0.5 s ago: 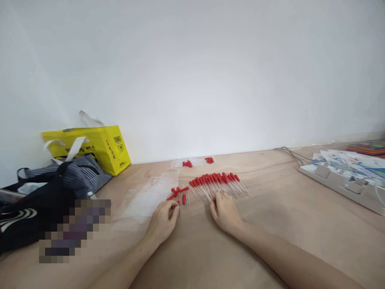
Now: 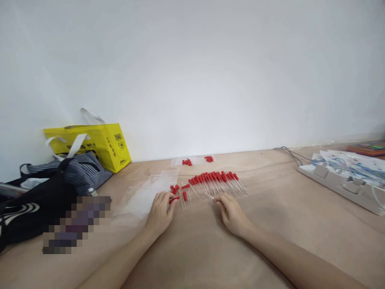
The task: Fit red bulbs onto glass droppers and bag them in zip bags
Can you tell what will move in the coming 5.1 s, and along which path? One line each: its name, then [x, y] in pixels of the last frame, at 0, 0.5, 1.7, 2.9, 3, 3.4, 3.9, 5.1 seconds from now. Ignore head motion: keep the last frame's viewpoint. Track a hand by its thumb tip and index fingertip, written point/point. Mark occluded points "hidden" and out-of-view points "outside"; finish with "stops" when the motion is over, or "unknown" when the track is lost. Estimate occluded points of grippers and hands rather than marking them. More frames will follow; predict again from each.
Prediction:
red rubber bulb: [174, 199] [191, 206] [192, 218] hidden hidden hidden hidden hidden
clear glass dropper tube: [211, 199] [202, 209] [201, 218] hidden hidden hidden hidden hidden
red rubber bulb: [185, 196] [185, 196] [185, 196] [185, 196] [185, 196] [180, 194] [182, 198] [193, 214]
clear glass dropper tube: hidden hidden hidden hidden hidden hidden [205, 198] [203, 215]
left hand: [177, 201]/[177, 202] [189, 208]/[194, 207] [194, 219]/[196, 223] [177, 198]/[189, 196] [178, 198]/[188, 195] [178, 196]/[182, 196] [183, 201]/[186, 202] [195, 216]/[196, 221]
right hand: [219, 203]/[213, 203] [209, 211]/[209, 218] [211, 219]/[205, 224] [197, 190]/[196, 190] [197, 190]/[196, 191] [192, 190]/[194, 190] [211, 201]/[209, 203] [213, 214]/[210, 220]

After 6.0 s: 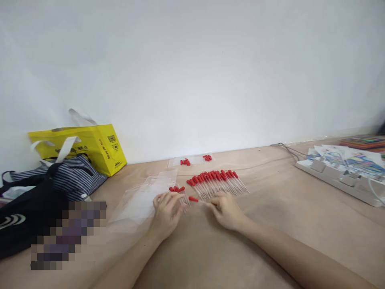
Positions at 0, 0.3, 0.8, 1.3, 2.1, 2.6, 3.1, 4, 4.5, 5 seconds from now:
red rubber bulb: [193, 199] [191, 184] hidden hidden hidden hidden hidden hidden hidden hidden
clear glass dropper tube: [204, 203] [196, 190] hidden hidden hidden hidden hidden hidden hidden hidden
red rubber bulb: hidden [169, 197] [168, 195] [167, 192] [186, 209] [190, 211] [193, 219] [192, 207] [200, 180] hidden
clear glass dropper tube: hidden hidden hidden hidden [209, 204] [203, 211] [204, 217] [204, 211] [203, 186] hidden
left hand: [183, 204]/[185, 199] [171, 199]/[173, 194] [169, 197]/[171, 196] [166, 196]/[170, 190] [193, 210]/[188, 211] [194, 213]/[196, 209] [196, 219]/[199, 220] [189, 208]/[191, 201] [173, 199]/[176, 191] [174, 198]/[177, 190]
right hand: [209, 204]/[209, 211] [202, 188]/[200, 188] [196, 188]/[197, 189] [186, 194]/[189, 196] [218, 209]/[216, 212] [212, 216]/[210, 219] [215, 217]/[207, 219] [211, 212]/[207, 214] [205, 185]/[204, 185] [188, 194]/[190, 195]

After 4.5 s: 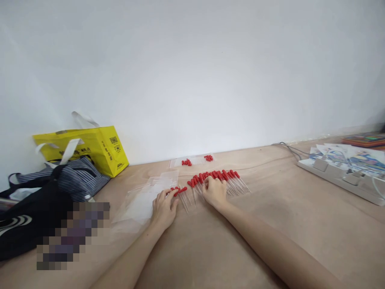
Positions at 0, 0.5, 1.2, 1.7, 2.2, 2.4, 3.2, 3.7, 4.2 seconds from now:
red rubber bulb: hidden [176, 193] [168, 194] [184, 200] [192, 207] [191, 206] [190, 206] [191, 212] [195, 218]
clear glass dropper tube: hidden hidden hidden [209, 195] [204, 205] [203, 206] [203, 205] [204, 211] [206, 215]
left hand: [175, 199]/[178, 191] [176, 198]/[179, 190] [174, 193]/[170, 195] [187, 202]/[189, 200] [194, 208]/[197, 207] [194, 208]/[197, 206] [193, 206]/[197, 204] [194, 211]/[198, 212] [198, 218]/[200, 222]
right hand: [207, 185]/[206, 185] [191, 194]/[192, 195] [198, 193]/[198, 192] [218, 198]/[209, 194] [218, 212]/[206, 208] [217, 215]/[206, 210] [217, 212]/[208, 211] [216, 216]/[209, 219] [223, 214]/[213, 217]

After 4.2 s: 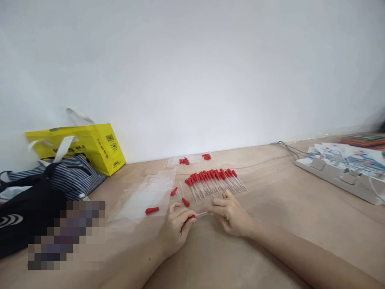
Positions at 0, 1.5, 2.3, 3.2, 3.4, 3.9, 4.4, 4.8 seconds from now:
red rubber bulb: [185, 202] [184, 202] [210, 208] [212, 206] [210, 194] [214, 192] [216, 193] [212, 202]
clear glass dropper tube: hidden hidden hidden [177, 200] [179, 199] [182, 201] [197, 208] [196, 205]
red rubber bulb: [152, 210] [155, 205] [188, 210] [169, 206] [171, 203] [170, 205] [166, 207] [166, 207]
left hand: [193, 217]/[196, 221] [158, 206]/[160, 209] [192, 214]/[190, 212] [175, 205]/[170, 210] [174, 207]/[170, 213] [172, 202]/[170, 208] [191, 216]/[192, 214] [189, 208]/[190, 212]
right hand: [219, 214]/[208, 217] [189, 194]/[191, 194] [209, 210]/[205, 210] [210, 207]/[207, 206] [215, 198]/[208, 196] [217, 194]/[214, 193] [218, 197]/[214, 194] [212, 205]/[206, 205]

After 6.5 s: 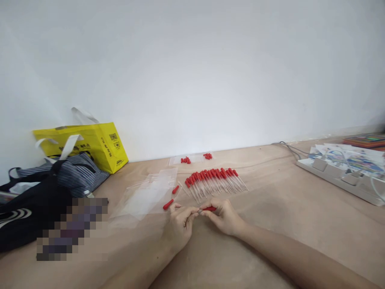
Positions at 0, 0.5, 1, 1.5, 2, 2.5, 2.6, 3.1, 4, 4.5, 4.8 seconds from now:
red rubber bulb: [209, 209] [197, 189] [185, 182] [182, 183] hidden hidden hidden hidden hidden hidden hidden
clear glass dropper tube: [199, 211] [190, 195] [188, 194] [186, 195] hidden hidden hidden hidden hidden hidden hidden
red rubber bulb: [168, 205] [169, 204] [169, 202] [170, 201] [168, 202] [165, 195] [165, 195] [188, 207] [194, 216] [195, 219] [195, 220]
clear glass dropper tube: hidden hidden hidden hidden hidden hidden [178, 180] [204, 199] [204, 215] [203, 218] [203, 219]
left hand: [195, 212]/[200, 214] [185, 200]/[189, 203] [189, 190]/[187, 186] [171, 196]/[170, 198] [170, 202]/[170, 200] [164, 199]/[168, 194] [164, 198]/[169, 194] [190, 209]/[193, 209] [195, 217]/[197, 221] [197, 220]/[198, 224] [197, 220]/[198, 226]
right hand: [203, 212]/[200, 212] [210, 201]/[210, 189] [214, 199]/[212, 193] [209, 203]/[207, 206] [181, 191]/[183, 194] [177, 188]/[179, 188] [181, 185]/[183, 185] [219, 206]/[208, 204] [222, 219]/[212, 221] [214, 218]/[211, 224] [213, 219]/[209, 224]

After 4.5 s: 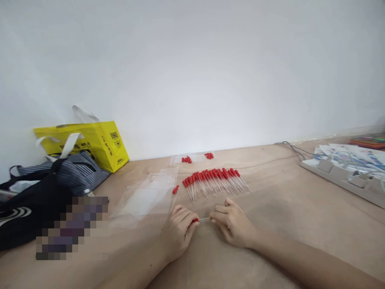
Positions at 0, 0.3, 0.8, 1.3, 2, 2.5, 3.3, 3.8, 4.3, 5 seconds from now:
red rubber bulb: [196, 221] [196, 221] [187, 205] [182, 182] stops
clear glass dropper tube: [205, 219] [204, 221] [200, 209] [185, 199] [184, 196] stops
red rubber bulb: [176, 189] [176, 189] [176, 189] [175, 187] [175, 185] [173, 182] [191, 205] [190, 210] [197, 219] [196, 225]
clear glass dropper tube: [172, 202] [172, 202] [172, 202] [172, 202] [172, 202] [172, 202] [209, 201] [203, 211] [206, 218] [206, 223]
left hand: [198, 221]/[199, 226] [198, 221]/[199, 227] [196, 205]/[193, 206] [186, 186]/[179, 177] [179, 187]/[176, 185] [178, 183]/[175, 180] [196, 208]/[195, 205] [196, 211]/[199, 208] [200, 221]/[204, 223] [201, 224]/[203, 228]
right hand: [216, 220]/[213, 225] [214, 220]/[210, 225] [208, 213]/[204, 222] [214, 211]/[209, 209] [216, 209]/[212, 209] [216, 210]/[212, 210] [212, 205]/[208, 209] [210, 216]/[202, 217] [216, 220]/[208, 223] [211, 224]/[206, 229]

